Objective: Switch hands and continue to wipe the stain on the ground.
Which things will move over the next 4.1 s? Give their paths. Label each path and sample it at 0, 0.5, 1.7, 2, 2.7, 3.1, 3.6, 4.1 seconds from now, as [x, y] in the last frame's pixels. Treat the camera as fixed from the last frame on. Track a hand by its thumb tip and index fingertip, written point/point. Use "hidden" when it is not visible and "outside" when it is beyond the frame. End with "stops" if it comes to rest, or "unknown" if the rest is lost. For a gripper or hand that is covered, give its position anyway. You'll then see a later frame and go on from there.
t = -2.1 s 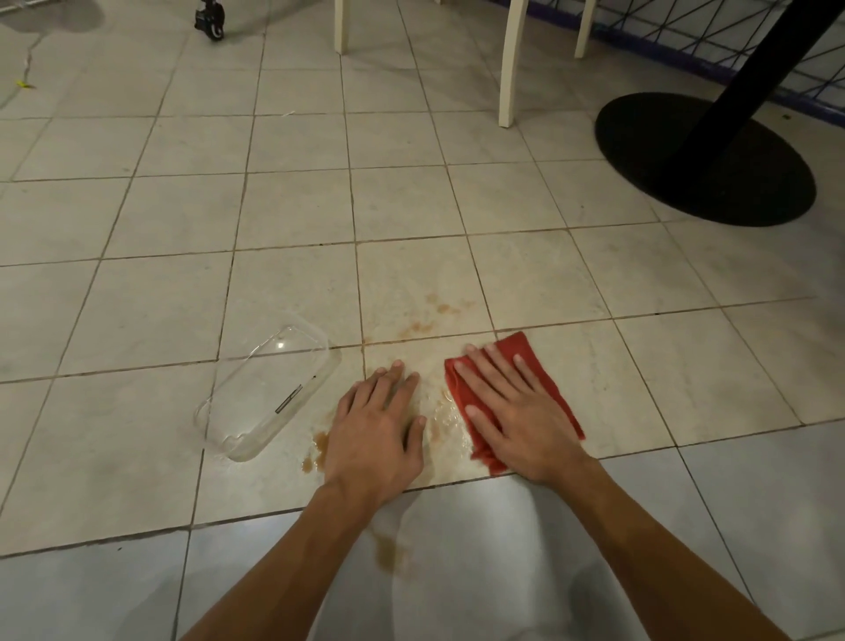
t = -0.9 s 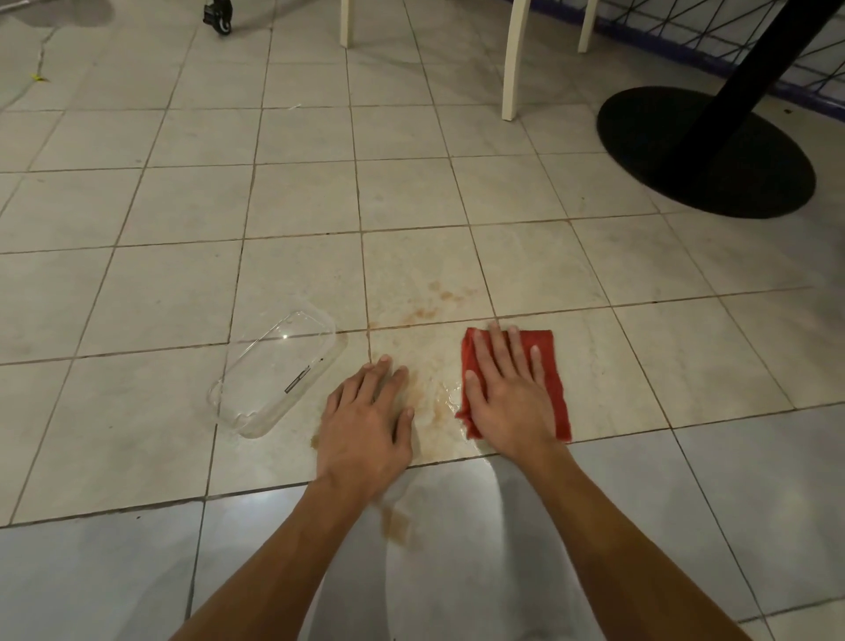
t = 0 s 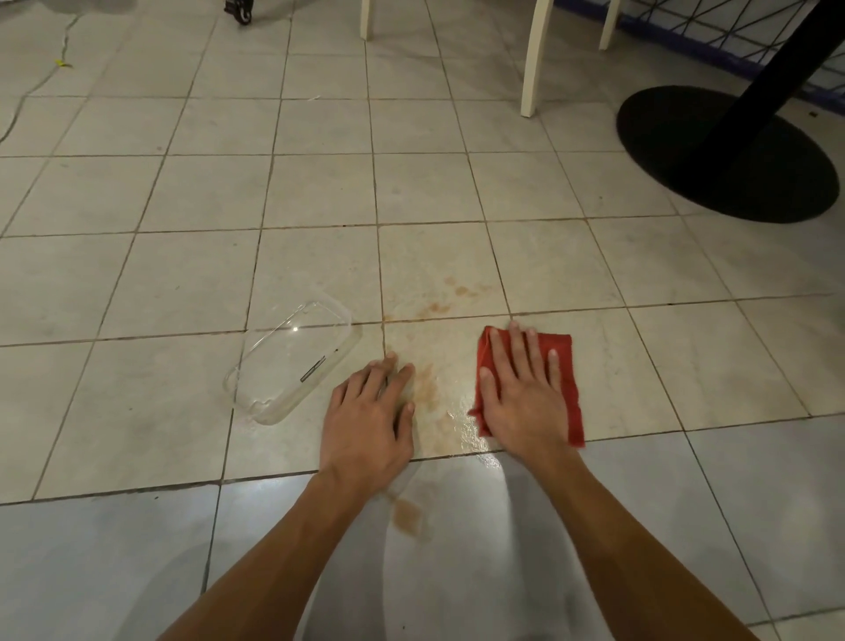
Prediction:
red cleaning cloth: [528, 386] [528, 385] [528, 426] [502, 403] [540, 426] [534, 447] [525, 432] [520, 429]
left hand: [406, 405]/[403, 370] [407, 405]/[402, 370] [397, 409]/[393, 373] [394, 412]/[390, 376] stops
right hand: [489, 367]/[501, 324] [487, 370]/[496, 326] [484, 428]/[480, 377] [460, 399]/[461, 349] [498, 416]/[506, 367] [488, 442]/[490, 391] [482, 425]/[487, 376] [476, 418]/[482, 369]

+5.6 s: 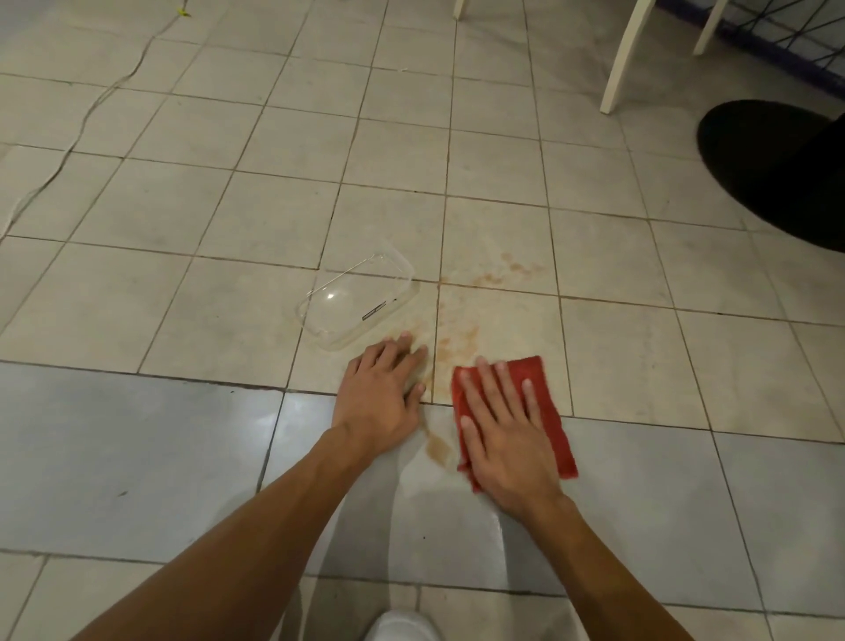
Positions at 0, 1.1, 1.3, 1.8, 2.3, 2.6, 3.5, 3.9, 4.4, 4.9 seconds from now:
red cleaning cloth: [511, 423] [537, 419] [497, 426] [510, 432] [527, 435] [497, 444] [482, 470] [473, 466] [473, 471] [485, 461]
left hand: [421, 383]/[422, 347] [412, 385]/[418, 353] [413, 384]/[418, 352] [406, 380]/[416, 354] [401, 385]/[410, 358] [402, 387]/[410, 358] [394, 392]/[403, 361] [389, 391]/[399, 362] [382, 392]/[393, 363] [381, 391]/[393, 363]
right hand: [469, 415]/[472, 368] [498, 408]/[506, 364] [458, 426]/[455, 378] [471, 436]/[464, 387] [487, 434]/[485, 385] [460, 448]/[455, 398] [437, 475]/[440, 419] [432, 472]/[429, 418] [431, 485]/[421, 430] [441, 472]/[432, 419]

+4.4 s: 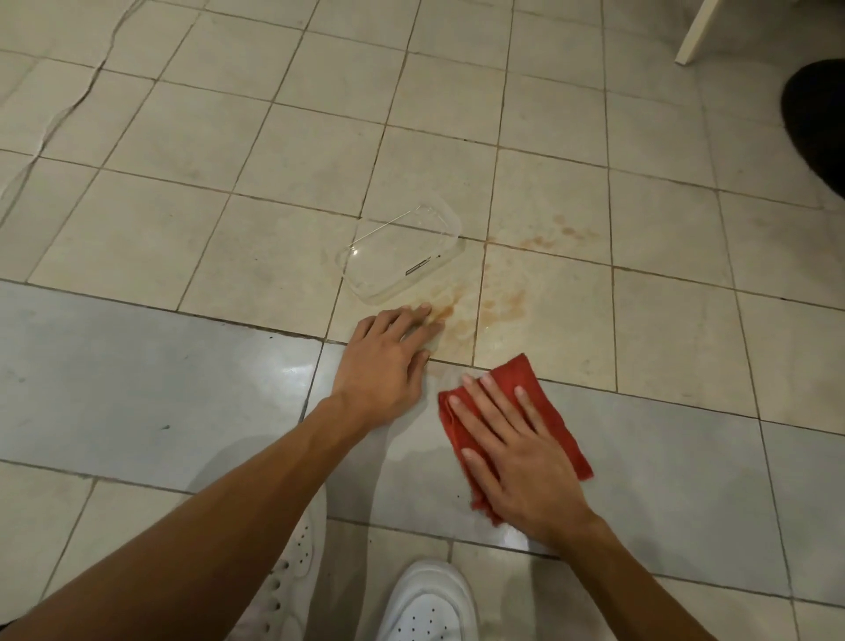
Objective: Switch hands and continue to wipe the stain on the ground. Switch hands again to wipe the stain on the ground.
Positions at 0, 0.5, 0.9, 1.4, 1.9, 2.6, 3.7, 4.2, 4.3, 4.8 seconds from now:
red cleaning cloth: [512, 437] [526, 429] [515, 433] [521, 427] [492, 406] [473, 412] [415, 385] [422, 385] [422, 404] [395, 397]
left hand: [422, 351]/[435, 322] [422, 349]/[435, 322] [420, 349]/[433, 325] [416, 349]/[432, 326] [426, 347]/[441, 323] [509, 416]/[494, 358] [460, 385]/[458, 333] [471, 397]/[472, 342] [469, 417]/[474, 361] [440, 411]/[448, 353]
right hand: [468, 447]/[461, 392] [479, 435]/[473, 382] [469, 440]/[460, 388] [475, 433]/[469, 381] [482, 391]/[498, 344] [571, 344]/[582, 314] stops

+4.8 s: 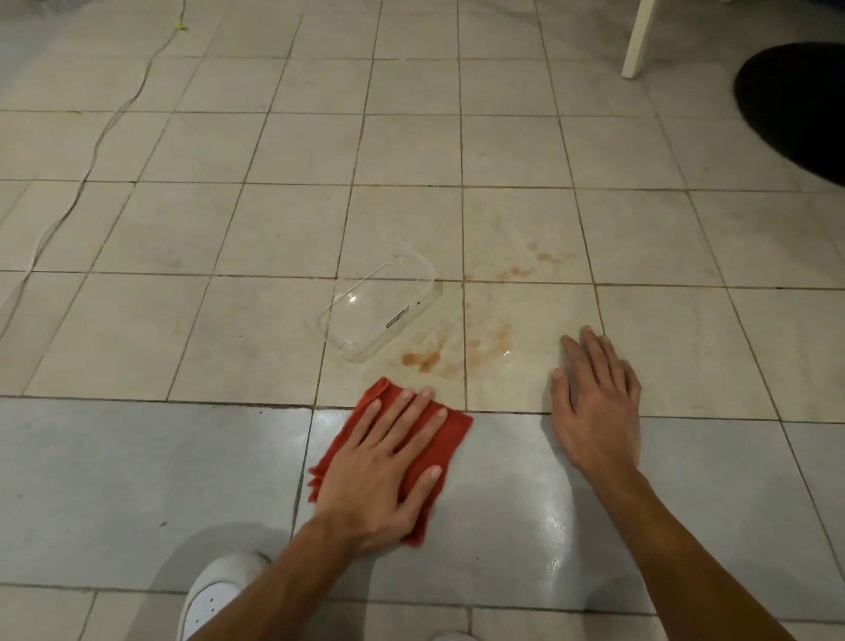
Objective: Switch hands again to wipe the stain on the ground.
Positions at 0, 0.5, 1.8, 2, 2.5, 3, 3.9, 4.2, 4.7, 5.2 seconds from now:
red cleaning cloth: [389, 459] [407, 436] [408, 413] [390, 432] [391, 405] [413, 401] [421, 416] [416, 405] [424, 401] [431, 408]
left hand: [438, 467]/[438, 404] [440, 438]/[413, 384] [453, 419]/[423, 362] [432, 445]/[406, 383] [432, 407]/[406, 353] [454, 400]/[429, 348] [459, 419]/[443, 366] [456, 404]/[438, 353] [466, 403]/[447, 349] [471, 412]/[456, 357]

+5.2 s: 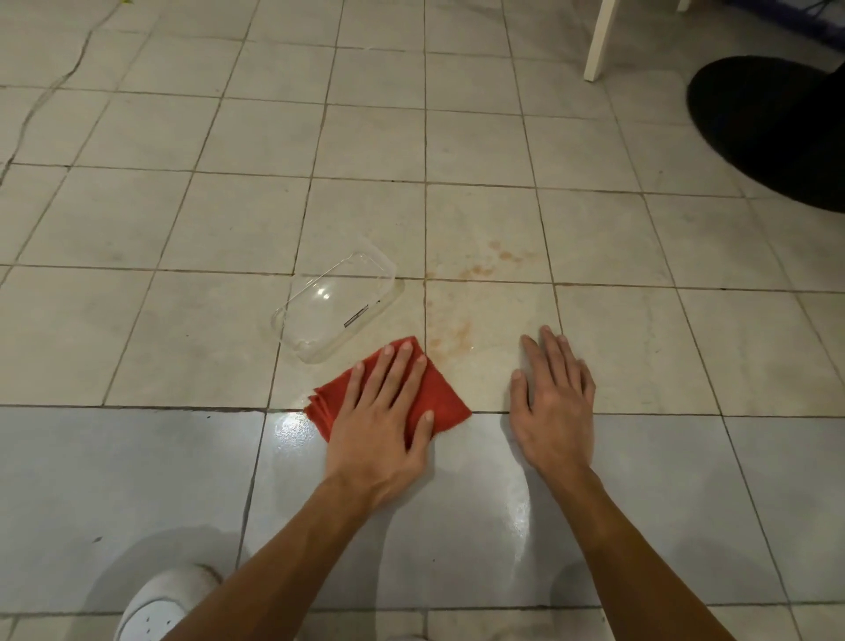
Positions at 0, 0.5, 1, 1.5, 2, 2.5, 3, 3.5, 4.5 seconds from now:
red cleaning cloth: [388, 408] [391, 415] [383, 425] [391, 400] [420, 388] [436, 391] [447, 395] [453, 410] [480, 423]
left hand: [429, 412]/[414, 356] [432, 422]/[421, 364] [425, 430]/[414, 371] [436, 403]/[421, 348] [464, 396]/[452, 341] [479, 399]/[471, 344] [492, 404]/[483, 348] [499, 422]/[489, 363] [399, 376]/[400, 343]
right hand: [523, 371]/[534, 336] [523, 371]/[533, 335] [523, 371]/[533, 336] [522, 371]/[533, 336] [524, 370]/[534, 337] [525, 371]/[529, 340] [557, 362]/[552, 336] [550, 369]/[553, 337] [438, 398]/[487, 367]

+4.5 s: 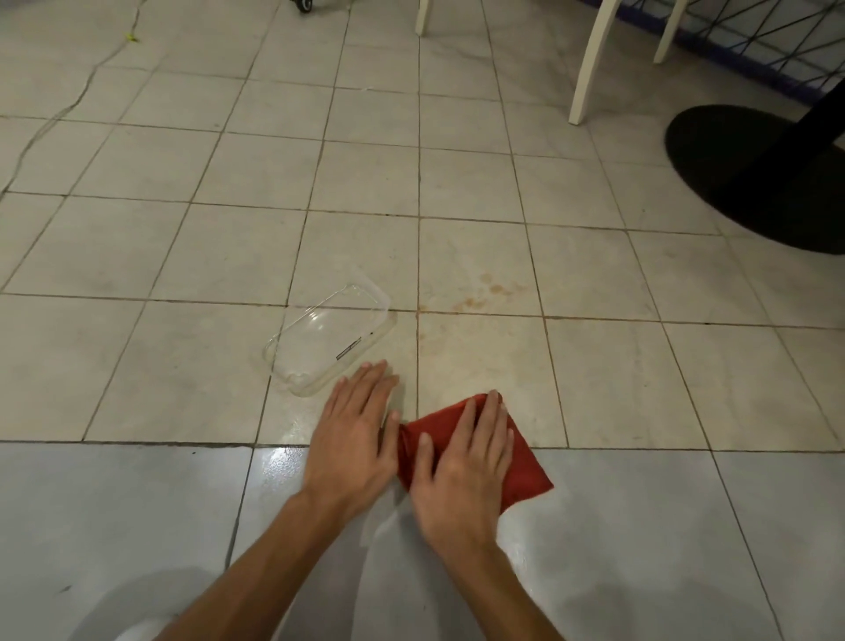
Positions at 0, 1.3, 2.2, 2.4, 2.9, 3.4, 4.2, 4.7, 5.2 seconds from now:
red cleaning cloth: [473, 459] [486, 387] [465, 351] [473, 373] [499, 392] [512, 369] [469, 336] [471, 350] [521, 333]
left hand: [392, 411]/[393, 376] [390, 406]/[389, 371] [385, 406]/[387, 372] [385, 405]/[388, 370] [386, 404]/[387, 371] [414, 378]/[410, 343] [403, 382]/[404, 351] [401, 385]/[402, 355] [422, 365]/[420, 333]
right hand: [430, 433]/[480, 401] [443, 367]/[469, 328] [421, 334]/[436, 295] [426, 373]/[428, 327] [449, 388]/[457, 339] [465, 362]/[474, 318] [425, 330]/[428, 291] [427, 345]/[431, 304] [486, 307]/[506, 277]

